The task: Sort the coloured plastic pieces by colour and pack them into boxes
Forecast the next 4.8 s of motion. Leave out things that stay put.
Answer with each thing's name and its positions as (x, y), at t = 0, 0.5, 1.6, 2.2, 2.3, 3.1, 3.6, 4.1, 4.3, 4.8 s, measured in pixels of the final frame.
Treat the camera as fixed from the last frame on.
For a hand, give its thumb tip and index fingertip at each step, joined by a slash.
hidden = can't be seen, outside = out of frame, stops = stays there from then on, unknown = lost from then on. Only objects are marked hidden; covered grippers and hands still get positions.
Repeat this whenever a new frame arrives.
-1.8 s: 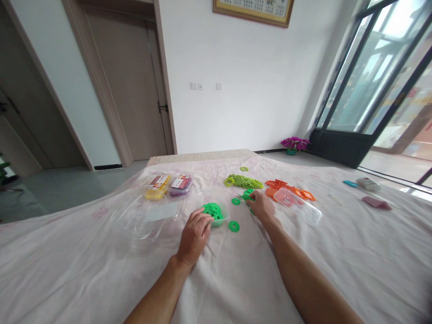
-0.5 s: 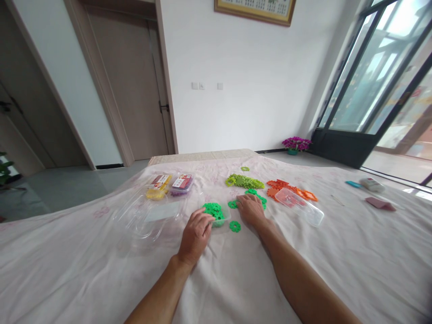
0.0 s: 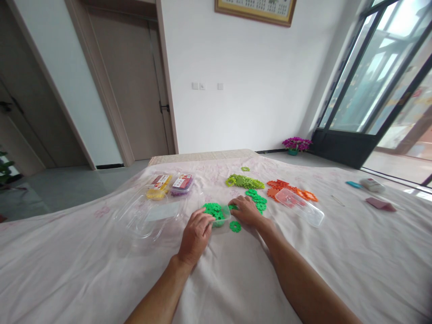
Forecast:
green gear piece: hidden hidden hidden hidden hidden (259, 202) (238, 196) hidden hidden hidden
green gear piece: hidden hidden hidden hidden hidden hidden hidden (249, 193) (248, 192) (236, 201)
right hand: (232, 212)/(230, 206) (236, 217)/(232, 212) (240, 196)/(237, 191) (259, 201)/(263, 203) (258, 202)/(263, 203) (253, 207)/(258, 205) (238, 192)/(236, 193) (248, 197)/(252, 190) (244, 201)/(246, 194) (241, 209)/(239, 198)

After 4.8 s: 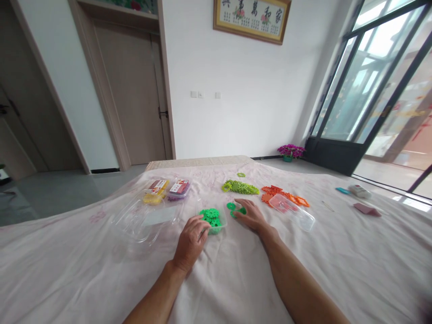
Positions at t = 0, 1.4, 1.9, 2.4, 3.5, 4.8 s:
green gear piece: (232, 206) hidden (220, 200) hidden hidden hidden
green gear piece: hidden hidden hidden (248, 217) (247, 207) hidden
right hand: (236, 214)/(235, 203) (232, 206)/(230, 206) (224, 197)/(221, 191) unknown

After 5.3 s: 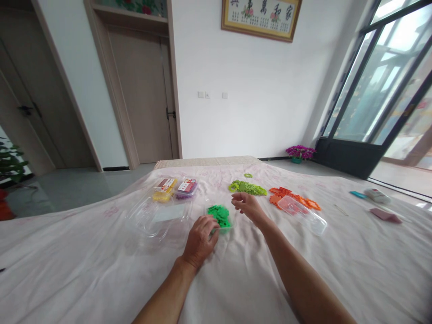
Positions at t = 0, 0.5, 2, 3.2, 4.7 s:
plain clear lid: (303, 215) (303, 215) (303, 215) (303, 215) (225, 218)
clear plastic box: (147, 218) (147, 218) (136, 212) (130, 216) (130, 216)
clear lid with red label: (169, 213) (169, 213) (159, 212) (153, 212) (153, 212)
left hand: (217, 230)/(220, 228) (216, 234)/(217, 219) (153, 230)/(158, 205) (212, 221)/(206, 209) (215, 219)/(208, 206)
right hand: (233, 203)/(232, 198) (252, 209)/(254, 205) (261, 216)/(260, 213) (260, 213)/(258, 204) (240, 212)/(239, 202)

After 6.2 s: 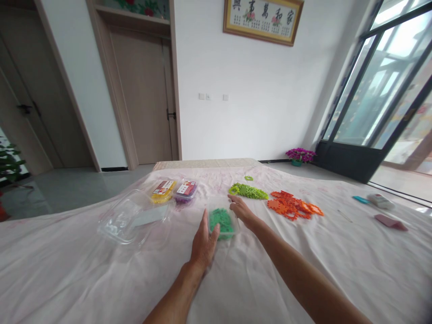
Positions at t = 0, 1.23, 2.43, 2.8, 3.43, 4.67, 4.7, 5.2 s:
clear box of green pieces: (221, 223) (221, 223) (221, 225) (221, 210) (214, 192) stops
plain clear lid: (223, 220) (222, 214) (221, 217) (221, 206) (214, 188) stops
clear plastic box: (124, 221) (124, 221) (124, 221) (124, 221) (124, 221) (139, 205) (149, 209) (211, 229)
clear lid with red label: (150, 217) (150, 217) (150, 217) (150, 217) (150, 217) (162, 221) (167, 223) (215, 243)
left hand: (217, 224)/(207, 210) (198, 216)/(199, 209) (196, 216)/(197, 209) (196, 216)/(193, 209) (204, 222)/(207, 215) (126, 203)/(119, 192) (126, 203)/(119, 192) (188, 212)/(186, 204)

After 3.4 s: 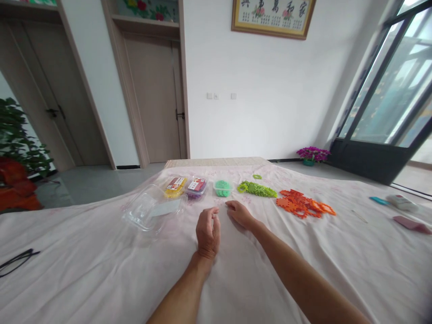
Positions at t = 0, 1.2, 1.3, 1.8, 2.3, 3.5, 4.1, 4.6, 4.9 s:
clear plastic box: (143, 212) (157, 197) (165, 201) (221, 222) (252, 228) (237, 227) (236, 225) (229, 222) (230, 223)
clear lid with red label: (165, 209) (177, 214) (181, 216) (226, 236) (227, 236) (198, 215) stops
pile of orange pieces: (303, 205) (303, 205) (303, 205) (303, 205) (303, 205) (303, 205) (299, 206) (300, 212) (294, 219)
left hand: (215, 215)/(218, 209) (147, 195)/(140, 186) (147, 195)/(140, 186) (200, 205)/(198, 198) (225, 226)/(218, 209) (221, 217)/(219, 209) (218, 222)/(216, 209) (213, 220)/(211, 208) (213, 219)/(212, 208)
right hand: (228, 211)/(226, 206) (232, 223)/(227, 217) (232, 223)/(227, 218) (249, 209)/(239, 209) (252, 211)/(251, 207) (270, 198)/(265, 196) (290, 191)/(297, 187) (285, 202)/(284, 200) (294, 203)/(288, 202)

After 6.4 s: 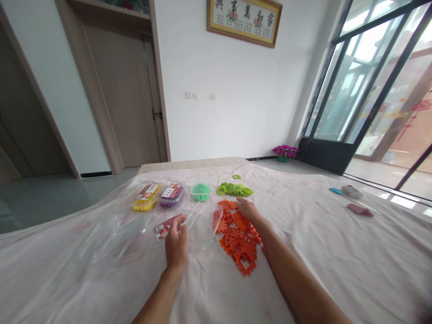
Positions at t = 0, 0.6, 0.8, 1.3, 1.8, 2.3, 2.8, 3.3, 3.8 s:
orange gear piece: hidden hidden (235, 203) (217, 197) (195, 224) stops
orange gear piece: hidden hidden hidden (219, 225) (219, 225) (219, 226) (221, 227) (221, 209) (204, 215)
left hand: (184, 225)/(184, 217) (183, 224)/(184, 214) (194, 226)/(193, 217) (180, 222)/(181, 215) (181, 221)/(181, 217) (179, 220)/(180, 216) (180, 220)/(181, 216) (179, 221)/(181, 216) (186, 219)/(188, 216)
right hand: (238, 204)/(235, 201) (237, 209)/(236, 199) (241, 203)/(238, 202) (223, 196)/(222, 194) (223, 217)/(224, 218) (223, 228)/(223, 220) (225, 230)/(226, 221) (224, 209)/(225, 208) (208, 212)/(208, 212)

